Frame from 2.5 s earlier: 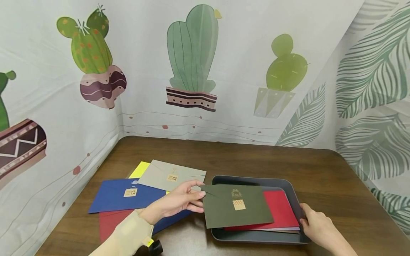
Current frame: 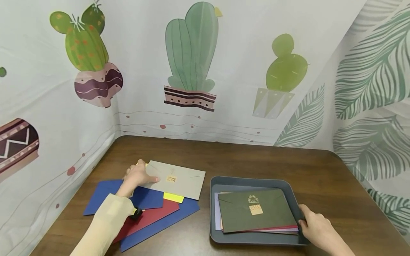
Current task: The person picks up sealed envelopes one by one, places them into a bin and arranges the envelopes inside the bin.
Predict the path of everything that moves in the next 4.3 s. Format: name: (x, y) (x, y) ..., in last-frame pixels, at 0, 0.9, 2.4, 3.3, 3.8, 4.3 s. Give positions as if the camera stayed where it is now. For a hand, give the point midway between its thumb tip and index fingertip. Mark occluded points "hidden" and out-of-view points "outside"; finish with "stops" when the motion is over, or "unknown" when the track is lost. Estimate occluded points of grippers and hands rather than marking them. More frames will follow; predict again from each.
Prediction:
left hand: (147, 171) (146, 167) (130, 170) (133, 172) (135, 173) (139, 173)

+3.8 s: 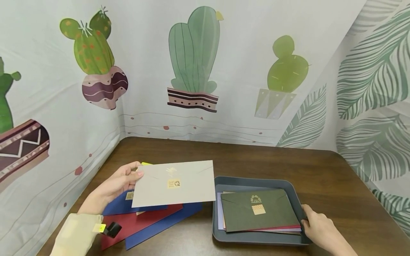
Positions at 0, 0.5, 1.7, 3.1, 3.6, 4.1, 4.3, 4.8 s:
beige envelope: (175, 183) (179, 185) (193, 189) (214, 197) (225, 201) (233, 203) (234, 202) (244, 205)
left hand: (140, 173) (144, 172) (157, 176) (179, 181) (192, 183) (201, 185) (202, 185) (208, 190)

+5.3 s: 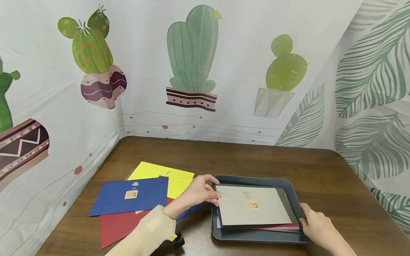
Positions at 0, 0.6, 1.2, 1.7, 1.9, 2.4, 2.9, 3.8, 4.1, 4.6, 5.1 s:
blue envelope with hat emblem: (130, 196) (130, 196) (130, 196) (130, 196) (130, 196) (130, 196) (129, 194) (129, 194) (133, 194) (137, 196) (139, 192)
left hand: (216, 189) (215, 186) (190, 181) (159, 178) (145, 178) (127, 183) (114, 191) (109, 188) (108, 193) (110, 188) (115, 184)

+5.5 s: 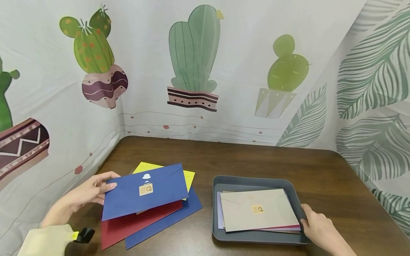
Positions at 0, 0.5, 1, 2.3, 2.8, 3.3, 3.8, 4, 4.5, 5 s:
blue envelope with hat emblem: (145, 191) (152, 194) (157, 193) (186, 194) (197, 199) (211, 198) (220, 200) (224, 201) (233, 203) (244, 205)
left hand: (117, 183) (124, 183) (129, 183) (153, 184) (166, 180) (179, 182) (187, 184) (190, 184) (200, 183) (208, 187)

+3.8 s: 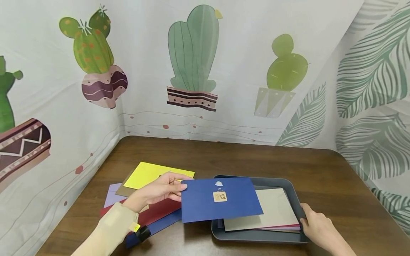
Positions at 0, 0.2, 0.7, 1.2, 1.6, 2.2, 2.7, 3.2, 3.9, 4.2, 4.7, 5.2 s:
blue envelope with hat emblem: (220, 199) (224, 201) (233, 203) (243, 205) (252, 205) stops
left hand: (186, 183) (190, 183) (200, 183) (208, 186) (215, 187) (196, 178) (147, 169) (143, 170) (142, 170) (139, 170) (135, 170) (130, 170)

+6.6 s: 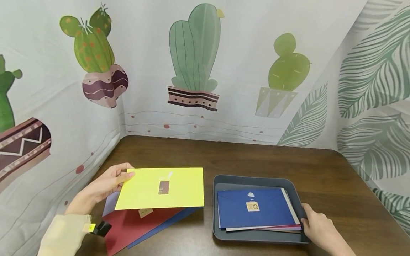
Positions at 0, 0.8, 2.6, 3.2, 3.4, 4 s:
yellow envelope: (162, 188) (169, 190) (195, 197) (201, 199) (204, 200) (214, 199)
left hand: (131, 176) (135, 177) (157, 184) (164, 183) (167, 183) (179, 182)

